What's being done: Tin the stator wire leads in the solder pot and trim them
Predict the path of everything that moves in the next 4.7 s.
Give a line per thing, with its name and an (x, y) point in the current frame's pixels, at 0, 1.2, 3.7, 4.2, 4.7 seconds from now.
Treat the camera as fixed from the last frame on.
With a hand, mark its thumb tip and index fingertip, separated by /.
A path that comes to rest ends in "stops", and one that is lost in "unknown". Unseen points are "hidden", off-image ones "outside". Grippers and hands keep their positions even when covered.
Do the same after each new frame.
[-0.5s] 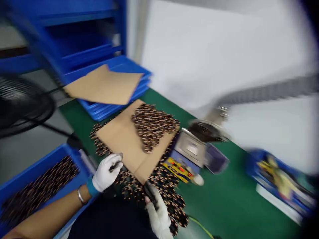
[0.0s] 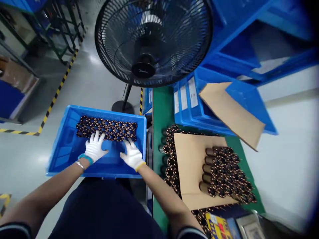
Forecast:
bunch of copper-wound stators: hidden (130, 128) (127, 139) (164, 163) (196, 171)
left hand: (107, 149)/(104, 133) (121, 132)/(122, 125) (121, 133)/(120, 124) unknown
right hand: (123, 153)/(126, 140) (127, 130)/(127, 124) (125, 143)/(127, 138) (157, 164)/(159, 157) (192, 173)/(195, 167)

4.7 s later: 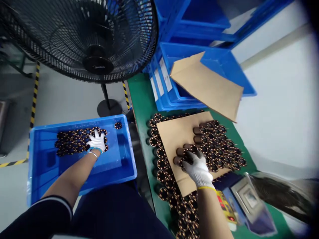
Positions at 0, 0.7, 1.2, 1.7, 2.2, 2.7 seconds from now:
bunch of copper-wound stators: (99, 138) (101, 140) (101, 140) (167, 131) (201, 132) hidden
left hand: (105, 144)/(102, 133) (109, 143)/(105, 138) (109, 141)/(106, 139) (169, 137)/(169, 133) (202, 134)/(201, 132) (108, 156)/(106, 154)
right hand: (183, 160)/(185, 153) (165, 175)/(166, 165) (161, 179)/(161, 165) (185, 204)/(189, 189) (199, 215)/(203, 202) (133, 179)/(132, 165)

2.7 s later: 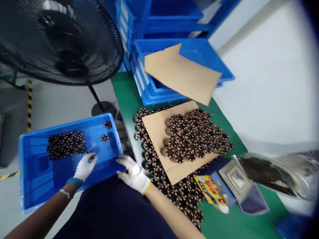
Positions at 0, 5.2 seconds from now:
left hand: (98, 155)/(97, 153) (69, 159)/(58, 155)
right hand: (119, 171)/(117, 159) (132, 159)/(136, 150)

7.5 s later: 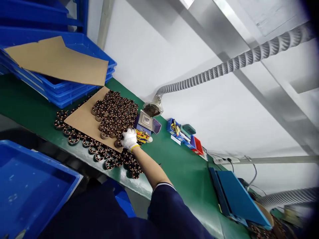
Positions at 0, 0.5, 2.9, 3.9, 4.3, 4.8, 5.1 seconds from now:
bunch of copper-wound stators: hidden hidden outside outside (21, 221) hidden hidden
right hand: (121, 142)/(122, 136) (72, 182)/(67, 168) outside outside (25, 227)/(23, 222) unknown

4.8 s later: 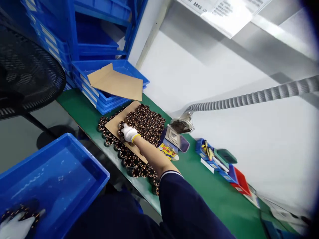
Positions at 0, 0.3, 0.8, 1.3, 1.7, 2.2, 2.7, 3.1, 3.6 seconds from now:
single copper-wound stator: hidden hidden hidden hidden hidden (107, 128) (98, 126) (126, 108) hidden
single copper-wound stator: hidden hidden (150, 149) (150, 148) (141, 140) (115, 115) hidden hidden hidden

